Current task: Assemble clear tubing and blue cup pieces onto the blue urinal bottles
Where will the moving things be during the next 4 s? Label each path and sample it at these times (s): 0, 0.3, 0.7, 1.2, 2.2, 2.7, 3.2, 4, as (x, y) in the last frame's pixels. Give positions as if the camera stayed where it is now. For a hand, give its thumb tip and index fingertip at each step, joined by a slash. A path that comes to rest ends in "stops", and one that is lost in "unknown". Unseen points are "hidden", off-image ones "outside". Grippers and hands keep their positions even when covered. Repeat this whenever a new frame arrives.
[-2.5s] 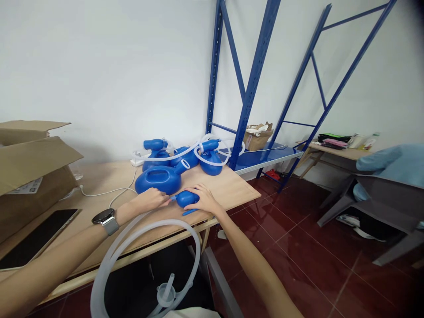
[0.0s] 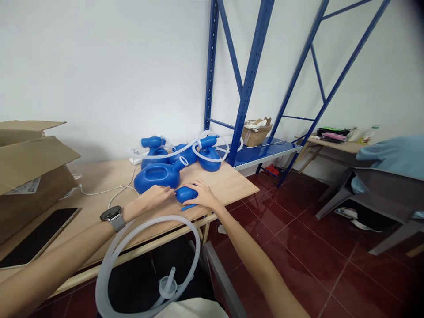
left hand: (170, 195)/(171, 196) (174, 189)/(168, 197) (175, 192)/(165, 199) (175, 194)/(162, 199) (170, 196)/(163, 201) (171, 196)/(165, 198) (166, 196)/(167, 199) (179, 190)/(171, 197)

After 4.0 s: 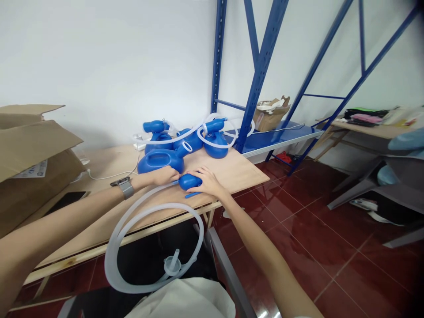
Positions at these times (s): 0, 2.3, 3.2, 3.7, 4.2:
blue cup piece: (190, 182) (176, 179) stops
clear tubing with cap: (150, 209) (108, 228) (120, 229) (127, 231) (128, 239)
left hand: (182, 177)/(175, 183) (77, 175)/(81, 182) (92, 196)/(85, 196) (102, 193)/(100, 190) (105, 197)/(107, 192)
right hand: (187, 192)/(186, 173) (168, 254)/(162, 244) (156, 264)/(158, 240) (175, 237)/(179, 231) (160, 270)/(173, 254)

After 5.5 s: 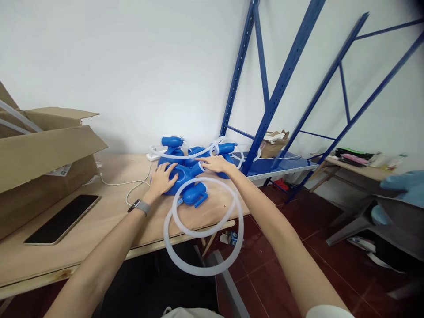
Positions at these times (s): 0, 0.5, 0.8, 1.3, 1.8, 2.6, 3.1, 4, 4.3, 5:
blue urinal bottle: (175, 178) (172, 181) (170, 182) (166, 185) (165, 187) (166, 187) (165, 187) (164, 188) (163, 188) (155, 201)
clear tubing with cap: (203, 226) (204, 233) (199, 235) (206, 231) (204, 234) (203, 235) (203, 234) (201, 230) (207, 229) (222, 223)
left hand: (177, 172)/(176, 163) (173, 171)/(170, 165) (172, 171)/(169, 166) (171, 164)/(170, 169) (180, 166)/(173, 170) (181, 170)/(177, 171) (182, 171)/(178, 171) (181, 171)/(172, 170) (181, 174)/(170, 175) (173, 181)/(164, 177)
right hand: (202, 164)/(196, 158) (188, 172)/(192, 159) (188, 170)/(192, 157) (183, 162)/(183, 159) unknown

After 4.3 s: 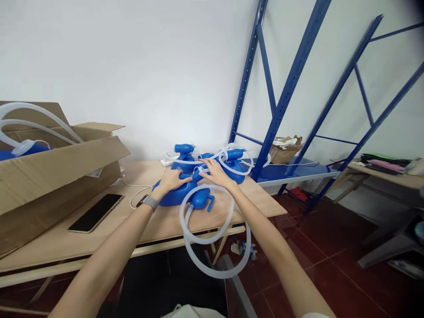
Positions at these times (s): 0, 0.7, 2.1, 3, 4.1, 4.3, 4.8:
blue urinal bottle: (175, 191) (168, 201) (168, 196) (169, 197) (130, 149) (126, 146) (144, 155)
blue cup piece: (201, 198) (201, 198) (167, 164) (165, 169) (103, 117) (99, 117) (127, 137)
clear tubing with cap: (215, 231) (229, 224) (197, 178) (199, 185) (137, 138) (137, 121) (158, 148)
left hand: (192, 178)/(182, 178) (184, 183)/(176, 180) (156, 168)/(158, 170) (159, 176)/(158, 173) (116, 132)/(107, 132) (114, 132)/(102, 132) (137, 146)/(133, 145)
right hand: (199, 174)/(198, 163) (232, 218)/(225, 213) (167, 161)/(176, 155) (164, 164)/(167, 167) (255, 238)/(243, 224) (233, 212)/(225, 203) (229, 186)/(232, 176)

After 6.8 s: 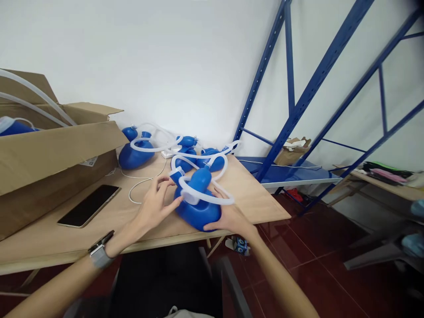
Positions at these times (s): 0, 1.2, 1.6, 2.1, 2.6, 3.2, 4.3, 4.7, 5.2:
blue urinal bottle: (199, 208) (182, 207) (187, 205) (189, 205) (192, 204) (191, 205) (200, 200) stops
blue cup piece: (199, 180) (177, 171) (181, 171) (180, 173) (182, 171) (179, 172) (165, 178) (173, 179) (177, 180)
clear tubing with cap: (201, 178) (207, 179) (209, 178) (208, 178) (209, 178) (209, 176) (204, 174) (218, 177) (217, 181)
small clear round lid: (189, 196) (135, 192) (136, 202) (136, 218) stops
left hand: (180, 196)/(176, 185) (149, 195)/(140, 187) (169, 188)/(167, 182) (175, 182)/(164, 184) (147, 193)/(141, 198) (182, 178)/(178, 163) (166, 187)/(162, 171) (171, 187)/(172, 171) (174, 187)/(173, 171)
right hand: (203, 228)/(207, 189) (172, 180)/(177, 163) (179, 179)/(181, 162) (176, 180)/(178, 164) (178, 179)/(182, 162) (179, 179)/(178, 159) (193, 172)/(190, 160) (193, 166)/(190, 169) (199, 163)/(194, 165)

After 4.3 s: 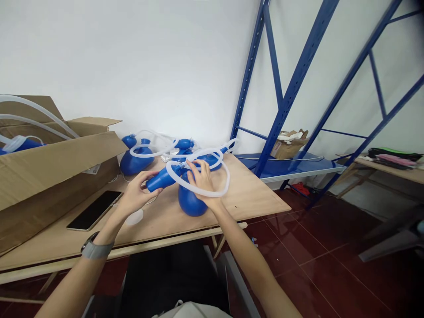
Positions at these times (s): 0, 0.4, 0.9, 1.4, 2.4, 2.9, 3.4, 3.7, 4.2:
blue urinal bottle: (193, 195) (193, 195) (193, 195) (193, 195) (193, 195) (193, 195) (185, 195) (181, 194) (184, 197)
blue cup piece: (162, 179) (169, 179) (173, 180) (167, 180) (183, 177) (147, 184) (138, 189) (142, 188) (142, 188)
clear tubing with cap: (200, 173) (213, 174) (212, 178) (207, 172) (203, 177) (227, 179) (226, 181) (226, 182) (232, 191)
left hand: (163, 187)/(160, 172) (168, 186)/(168, 172) (170, 187)/(170, 172) (169, 188)/(165, 175) (184, 187)/(180, 172) (152, 192)/(146, 181) (167, 178)/(169, 174) (191, 161)/(188, 168) (197, 164)/(191, 169)
right hand: (189, 171)/(185, 160) (188, 166)/(185, 169) (193, 163)/(189, 165) (201, 162)/(195, 156) (211, 140)/(207, 158) (207, 149)/(210, 159) unknown

